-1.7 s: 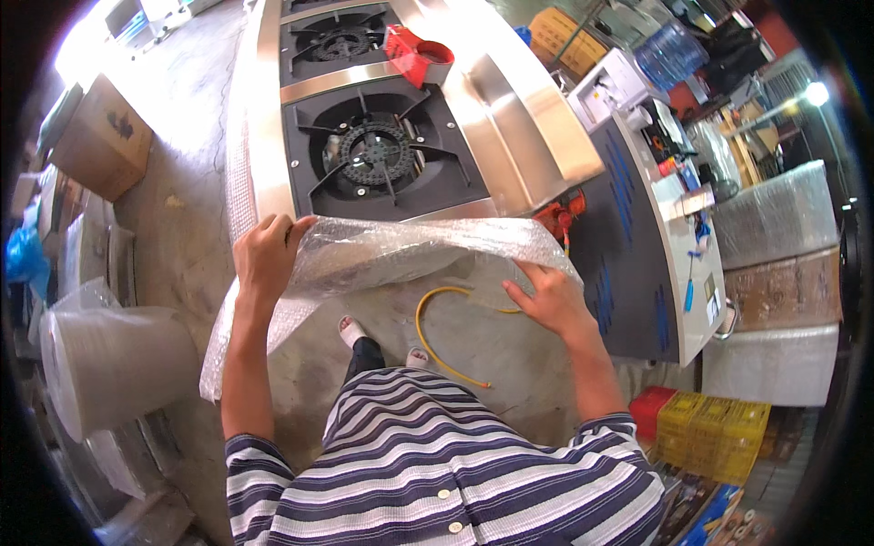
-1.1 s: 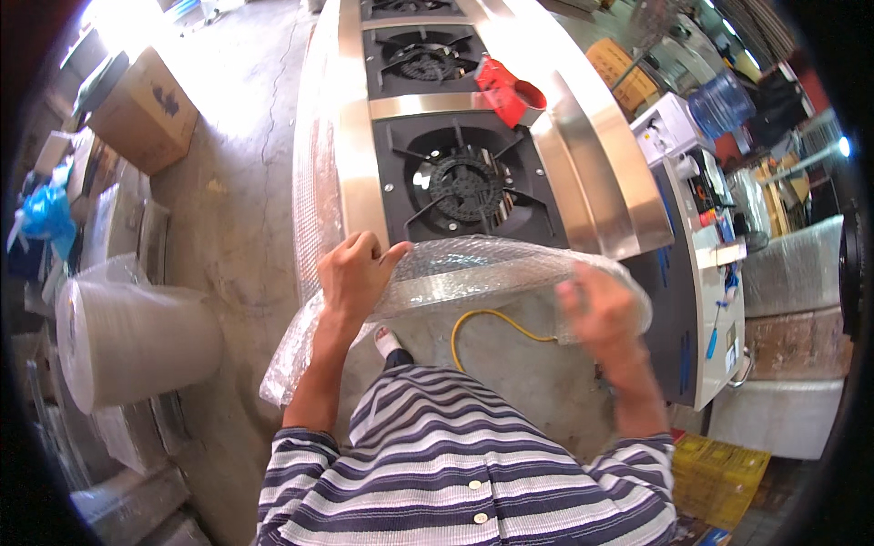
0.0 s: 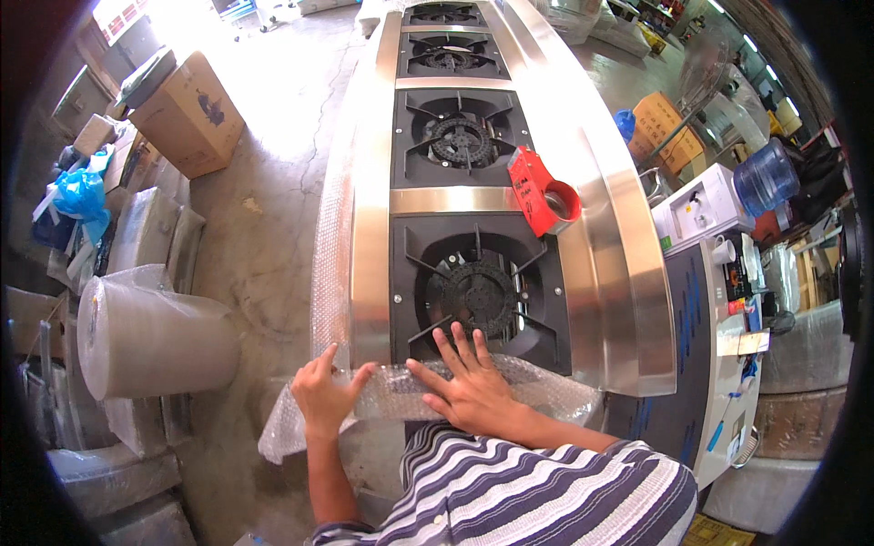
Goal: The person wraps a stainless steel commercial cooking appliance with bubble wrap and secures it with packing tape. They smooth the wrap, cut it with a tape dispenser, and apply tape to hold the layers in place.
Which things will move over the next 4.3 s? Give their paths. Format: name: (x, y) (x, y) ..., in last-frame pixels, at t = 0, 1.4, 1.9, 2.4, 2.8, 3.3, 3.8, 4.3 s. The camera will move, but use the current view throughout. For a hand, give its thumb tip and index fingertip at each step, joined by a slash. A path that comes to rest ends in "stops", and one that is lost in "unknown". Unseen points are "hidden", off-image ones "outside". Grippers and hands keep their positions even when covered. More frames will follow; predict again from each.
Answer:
red tape dispenser: (542, 194) (403, 352) (392, 376) (389, 353) (388, 348) (387, 341) (393, 330) (388, 268)
short bubble wrap sheet: (403, 392) (378, 385) (377, 401) (370, 405) (370, 402) (373, 399) (367, 378) (364, 375)
left hand: (372, 370)/(336, 348) (338, 328)/(339, 333) (337, 327)/(338, 334) (336, 331)/(337, 344) (336, 330)/(339, 342) (337, 337)/(336, 345) (419, 392)/(400, 376) (418, 391)/(401, 376)
right hand: (426, 403)/(412, 364) (418, 358)/(407, 323) (397, 385)/(396, 333) (395, 357)/(393, 305) (394, 353)/(394, 300) (394, 353)/(393, 297) (390, 350)/(393, 298) (388, 279)/(383, 238)

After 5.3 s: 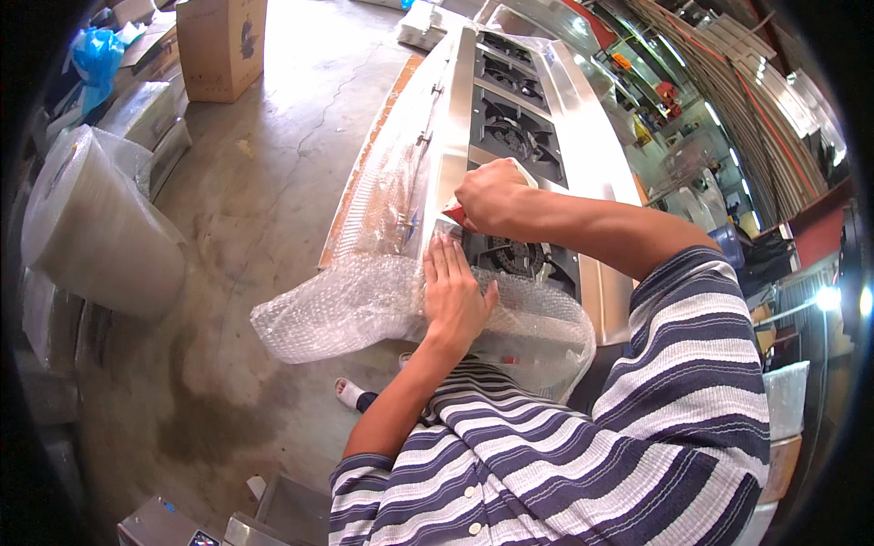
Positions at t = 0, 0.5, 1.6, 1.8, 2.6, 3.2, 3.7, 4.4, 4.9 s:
red tape dispenser: (460, 217) (471, 217) (485, 193) (500, 96) (559, 225) (530, 166) (525, 167) (528, 170) (537, 168)
short bubble wrap sheet: (410, 303) (411, 301) (411, 300) (413, 300) (450, 298) (450, 298) (450, 298) (450, 298) (411, 299)
left hand: (492, 283)/(452, 242) (490, 282)/(452, 239) (497, 280)/(459, 236) (496, 282)/(458, 239) (448, 219)/(411, 178) (472, 315)/(437, 267) (471, 302)/(433, 262) (472, 297)/(442, 254) (360, 258)/(334, 255)
right hand: (474, 223)/(482, 208) (473, 227)/(491, 206) (470, 206)/(511, 205) (484, 107)/(532, 121) (559, 223)/(567, 237) (525, 173)/(540, 185) (523, 172)/(537, 184) (530, 173)/(546, 174) (471, 234)/(486, 218)

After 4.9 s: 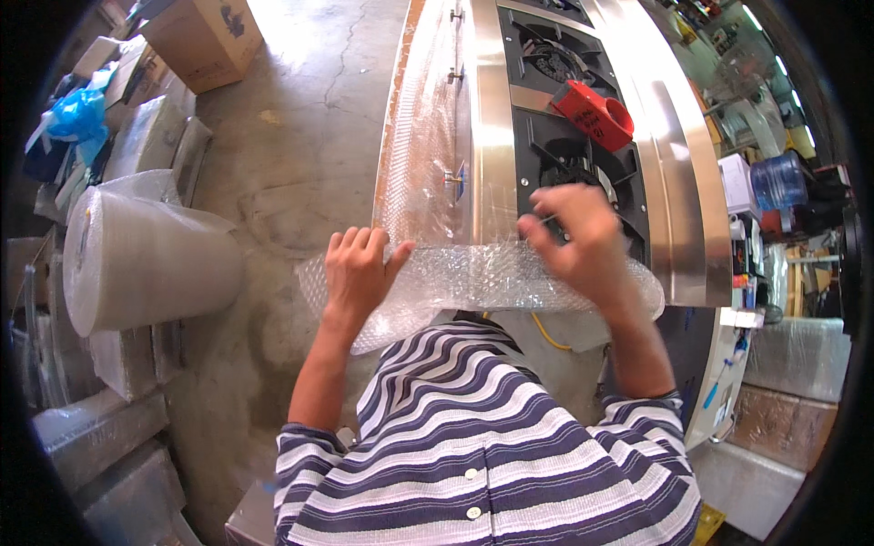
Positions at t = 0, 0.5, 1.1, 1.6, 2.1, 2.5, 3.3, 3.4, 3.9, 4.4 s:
short bubble wrap sheet: (471, 280) (471, 279) (490, 278) (492, 284) (493, 282) (495, 285) (470, 274) (472, 270) (484, 263) (489, 263)
left hand: (409, 247)/(381, 249) (389, 267)/(359, 250) (418, 229)/(400, 207) (452, 223)/(435, 210) (441, 228)/(423, 225) (426, 232)/(419, 218) (373, 304)/(376, 297) (354, 291)/(360, 282) (344, 262)/(351, 270) (407, 190)/(408, 203)
right hand: (527, 224)/(542, 201) (438, 332)/(442, 316) (395, 320)/(405, 307) (392, 337)/(404, 332) (410, 315)/(450, 321) (466, 270)/(497, 223) (465, 258)/(489, 214) (467, 257)/(489, 213) (464, 253)/(489, 213) (444, 264)/(478, 223)

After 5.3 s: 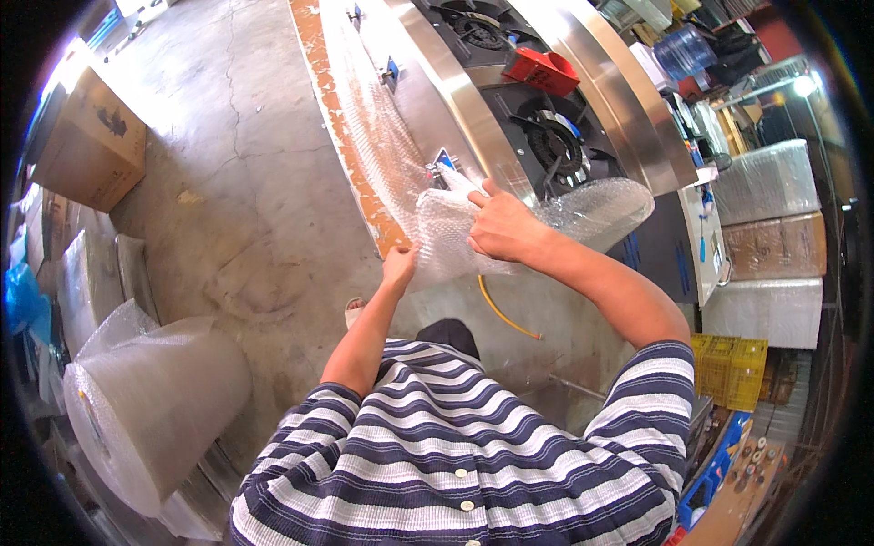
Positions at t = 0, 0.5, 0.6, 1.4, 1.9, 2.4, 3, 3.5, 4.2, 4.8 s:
short bubble wrap sheet: (498, 229) (479, 251) (492, 249) (525, 231) (510, 225) (510, 220) (516, 220) (525, 224) stops
long bubble wrap sheet: (371, 123) (368, 141) (368, 145) (422, 156) (398, 125) (400, 131) (403, 129) (405, 156) (424, 161) (424, 149)
left hand: (421, 244)/(402, 250) (395, 281)/(394, 291) (401, 277)/(399, 293) (468, 271)/(472, 284) (447, 272)/(453, 290) (460, 270)/(464, 283) (474, 267)/(485, 282) (457, 269)/(479, 280) (551, 247)/(497, 246) (486, 256)/(470, 248)
right hand: (472, 242)/(491, 235) (478, 235)/(481, 228) (479, 237)/(479, 228) (472, 222)/(477, 204) (454, 217)/(435, 189) (447, 178)/(439, 165) (447, 179)/(439, 162) (483, 251)/(442, 260) (480, 232)/(477, 228) (485, 231)/(481, 229)

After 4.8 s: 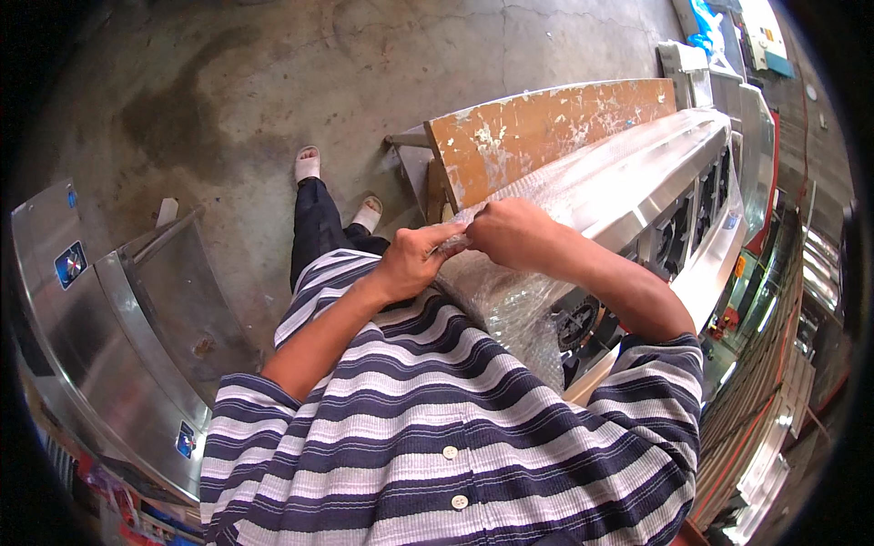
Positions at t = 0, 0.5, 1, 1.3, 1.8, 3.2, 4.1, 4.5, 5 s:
red tape dispenser: (652, 293) (652, 293) (652, 293) (652, 293) (645, 287) (479, 214) (505, 227) (495, 229) (533, 258)
short bubble wrap sheet: (508, 298) (509, 314) (518, 341) (512, 334) (500, 329) (450, 270) (503, 303) (508, 305) (502, 314)
long bubble wrap sheet: (594, 175) (599, 183) (602, 177) (588, 178) (565, 177) (590, 178) stops
left hand: (458, 251)/(465, 230) (455, 275)/(464, 257) (498, 291)/(463, 243) (485, 268)/(460, 260) (468, 258)/(452, 246) (522, 314)/(499, 272) (473, 316)/(484, 233) stops
right hand: (488, 248)/(487, 242) (484, 302)/(490, 245) (497, 286)/(499, 246) (627, 251)/(642, 232) (624, 296)/(661, 286) (460, 212)/(482, 211) (502, 220)/(519, 220) (502, 226)/(523, 244) (540, 249)/(565, 286)

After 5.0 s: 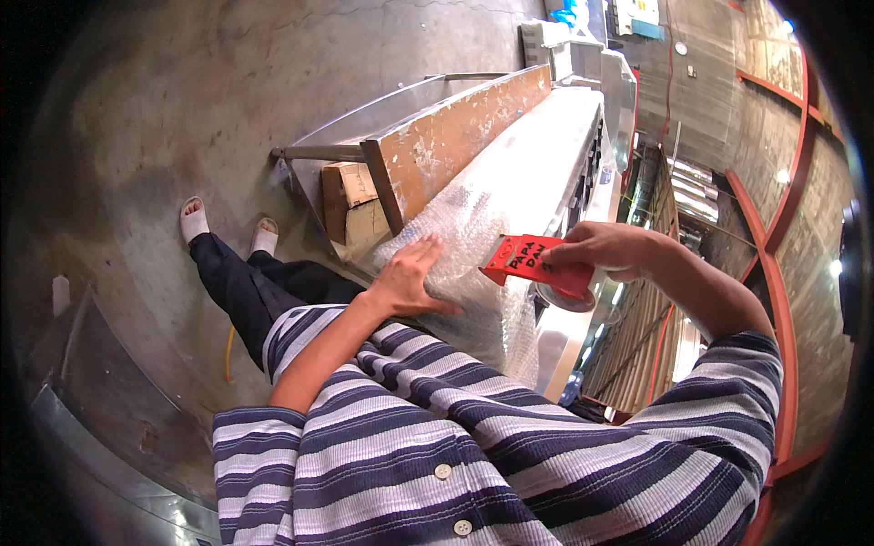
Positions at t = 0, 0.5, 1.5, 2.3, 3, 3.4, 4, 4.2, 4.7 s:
red tape dispenser: (541, 265) (558, 288) (549, 335) (523, 364) (573, 387) (452, 442) (552, 352) (546, 347) (550, 327)
left hand: (456, 315)/(436, 239) (446, 308)/(431, 237) (433, 302)/(426, 234) (467, 343)/(503, 318) (479, 334)/(506, 317) (465, 352)/(495, 335) (469, 366)/(495, 341) (468, 363)/(495, 339) (476, 372)/(504, 345)
right hand: (541, 257)/(553, 277) (565, 283)/(568, 297) (558, 339)/(545, 348) (524, 363)/(518, 376) (547, 379)/(560, 373) (455, 435)/(452, 442) (537, 365)/(535, 364) (530, 347)/(530, 352) (537, 323)/(534, 328)

